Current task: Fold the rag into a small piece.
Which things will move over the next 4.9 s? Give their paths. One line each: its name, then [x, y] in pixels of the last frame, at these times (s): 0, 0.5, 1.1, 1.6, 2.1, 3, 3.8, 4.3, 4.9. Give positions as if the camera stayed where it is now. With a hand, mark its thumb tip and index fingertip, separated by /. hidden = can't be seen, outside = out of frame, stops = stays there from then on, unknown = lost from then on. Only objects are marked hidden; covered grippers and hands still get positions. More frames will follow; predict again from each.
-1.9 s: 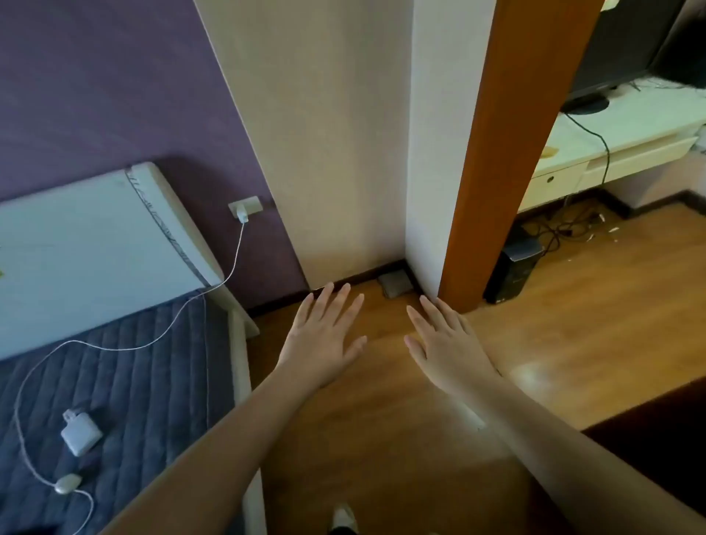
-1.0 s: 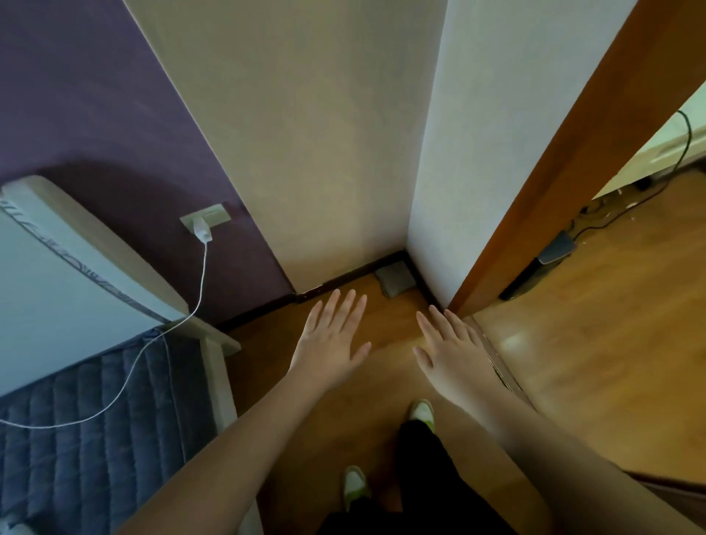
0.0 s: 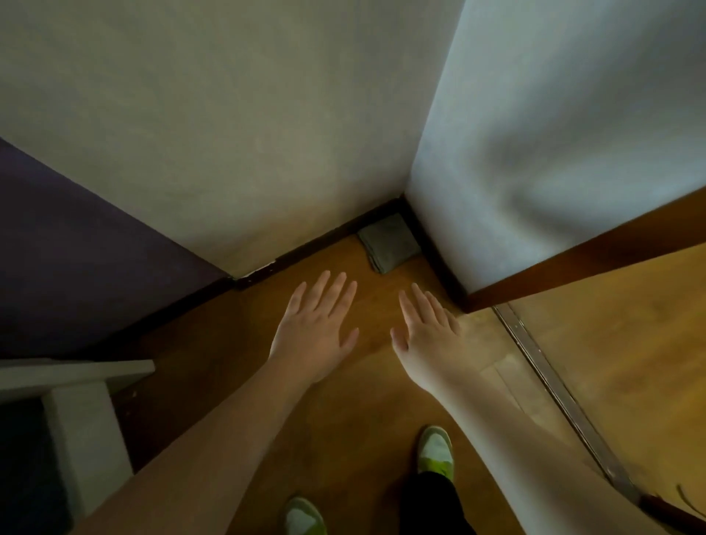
gray rag: [388, 243] [388, 243] [388, 243] [386, 249] [384, 293] [375, 322] stops
left hand: [358, 324]/[351, 276] [354, 302]/[350, 270] [349, 304]/[344, 281] [353, 310]/[353, 285] [368, 321]/[374, 296] [355, 325]/[360, 319] [356, 307]/[348, 307] [355, 308]/[348, 305] [368, 314]/[366, 307]
right hand: [388, 324]/[402, 283] [367, 303]/[373, 277] [368, 284]/[369, 268] [375, 291]/[378, 273] [391, 329]/[382, 319] [389, 335]/[389, 331] [396, 319]/[403, 314] [394, 314]/[402, 313] [379, 320]/[376, 308]

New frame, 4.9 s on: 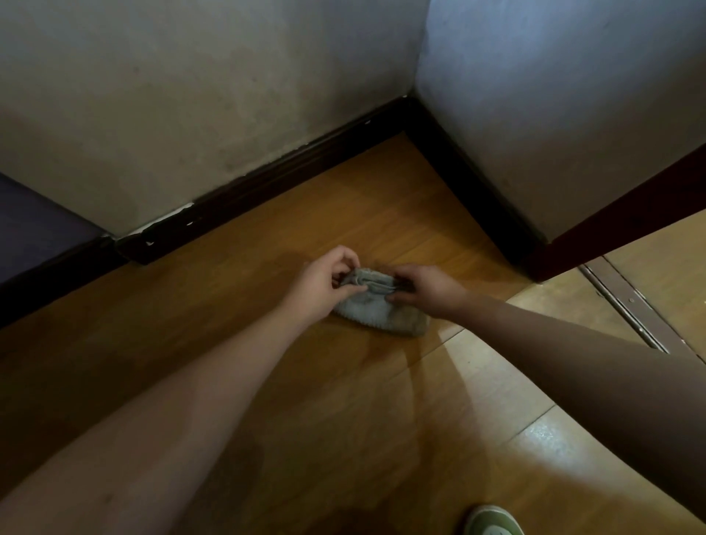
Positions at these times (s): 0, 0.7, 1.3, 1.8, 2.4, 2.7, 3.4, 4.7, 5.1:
gray rag: [379, 302] [378, 293] [384, 279] [387, 292] [387, 279] [380, 273] [378, 262] [378, 270] [382, 281]
left hand: [364, 287]/[360, 269] [368, 290]/[368, 278] [365, 275]/[363, 250] [352, 260]/[370, 264] [374, 278]/[371, 243] [365, 274]/[372, 247] [361, 272]/[364, 252] [368, 276]/[364, 258] [370, 282]/[372, 268]
right hand: [385, 298]/[379, 278] [392, 273]/[381, 268] [399, 269]/[390, 250] [411, 255]/[393, 266] [397, 282]/[392, 258] [389, 274]/[384, 252] [384, 286]/[388, 238] [387, 273]/[384, 256] [394, 254]/[370, 279]

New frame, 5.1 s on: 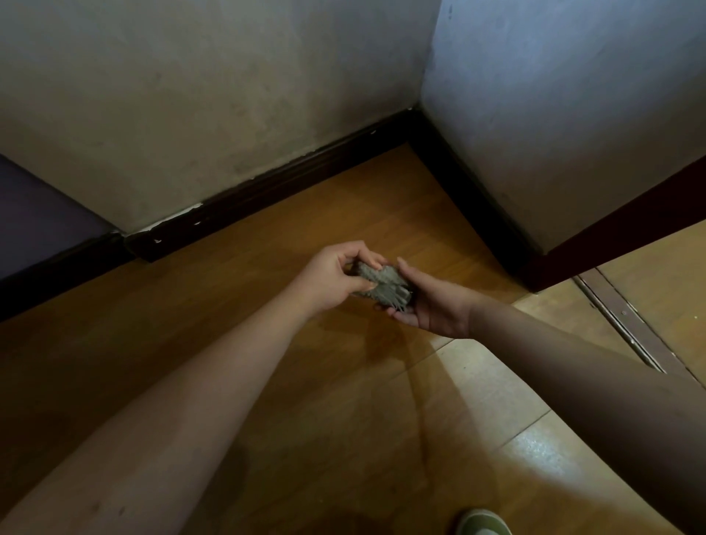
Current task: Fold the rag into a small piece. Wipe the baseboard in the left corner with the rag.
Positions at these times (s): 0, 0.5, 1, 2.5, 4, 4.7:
gray rag: [383, 285] [377, 271] [372, 261] [222, 302] [31, 381] outside
left hand: [371, 286]/[374, 272] [363, 284]/[366, 262] [352, 260]/[350, 244] [240, 319]/[211, 291] [62, 382]/[10, 394] [23, 354]/outside
right hand: [395, 259]/[371, 283] [376, 279]/[374, 264] [372, 273]/[371, 254] [235, 302]/[227, 278] [167, 357]/[144, 327] [160, 342]/[135, 319]

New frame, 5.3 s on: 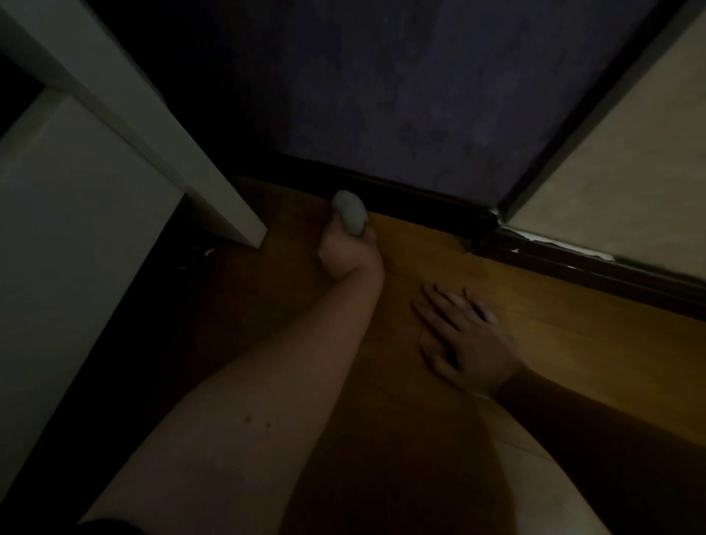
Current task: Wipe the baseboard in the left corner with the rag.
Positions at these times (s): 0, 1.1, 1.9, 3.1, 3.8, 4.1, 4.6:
gray rag: [350, 212] [306, 202] [417, 210] [352, 180] [488, 220] [477, 265] [500, 272]
left hand: [364, 231]/[350, 215] [317, 226]/[296, 196] [430, 231]/[406, 196] [368, 198]/[342, 173] [484, 245]/[486, 205] [487, 291]/[470, 245] [519, 286]/[484, 258]
right hand: [424, 344]/[417, 299] [427, 345]/[419, 298] [427, 346]/[418, 300] [426, 345]/[418, 299] [489, 415]/[490, 346] [669, 476]/[667, 404] [658, 467]/[666, 413]

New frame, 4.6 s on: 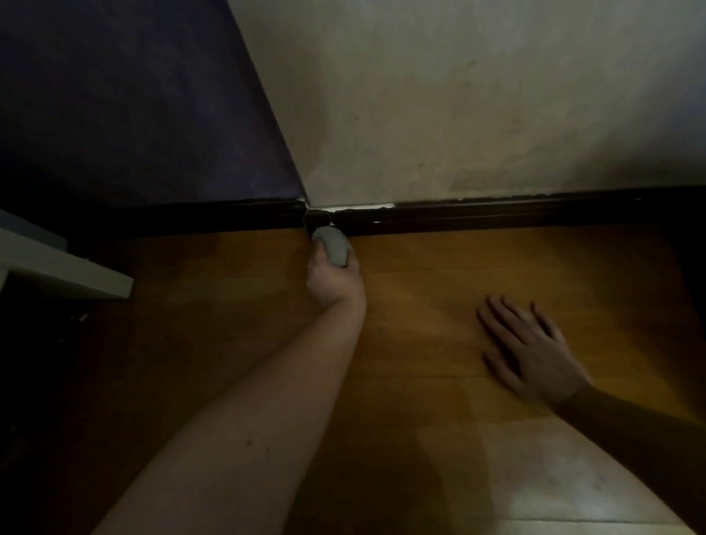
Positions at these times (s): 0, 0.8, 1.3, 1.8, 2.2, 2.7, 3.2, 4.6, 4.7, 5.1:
gray rag: [333, 245] [434, 247] [341, 255] [364, 233] [392, 243] [333, 223] [405, 216] [500, 281] [519, 275] [591, 275]
left hand: [349, 251]/[319, 238] [440, 271]/[416, 233] [354, 271]/[325, 240] [385, 237]/[346, 222] [407, 259]/[380, 221] [354, 235]/[315, 217] [431, 218]/[381, 208] [513, 310]/[490, 255] [533, 304]/[510, 248] [598, 294]/[578, 255]
right hand: [486, 350]/[484, 307] [487, 350]/[483, 309] [488, 350]/[485, 307] [488, 349]/[484, 307] [489, 350]/[486, 308] [488, 350]/[485, 307] [487, 352]/[484, 308] [598, 377]/[610, 328] [602, 366]/[614, 320] [590, 361]/[599, 319]

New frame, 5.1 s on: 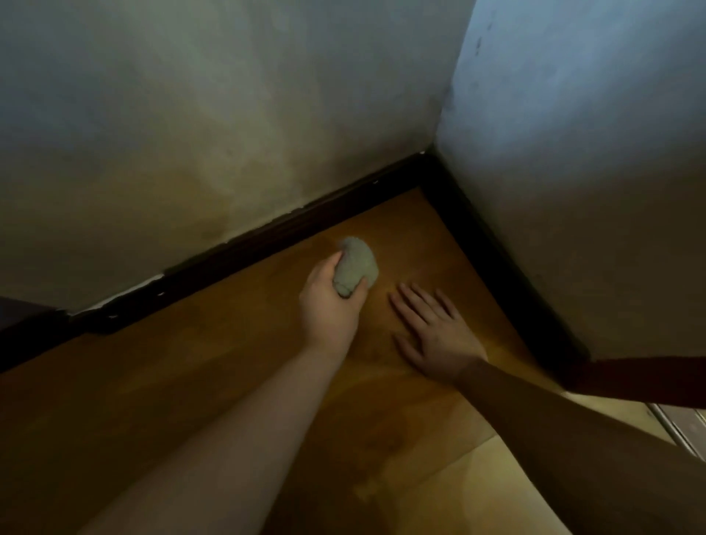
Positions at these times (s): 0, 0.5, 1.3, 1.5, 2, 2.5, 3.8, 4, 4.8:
gray rag: [355, 266] [387, 226] [417, 198] [387, 211] [294, 259] [277, 278] [181, 311] [185, 313] [65, 356]
left hand: [365, 280]/[341, 252] [397, 245]/[377, 216] [413, 210]/[403, 185] [384, 221]/[369, 198] [291, 264]/[268, 252] [282, 288]/[260, 272] [185, 317]/[159, 311] [189, 320]/[166, 311] [65, 359]/[34, 367]
right hand: [396, 332]/[393, 292] [405, 323]/[412, 285] [408, 322]/[410, 284] [408, 323]/[409, 285] [406, 323]/[404, 288] [405, 324]/[405, 287] [405, 328]/[404, 290] [401, 334]/[395, 295] [260, 436]/[248, 393]

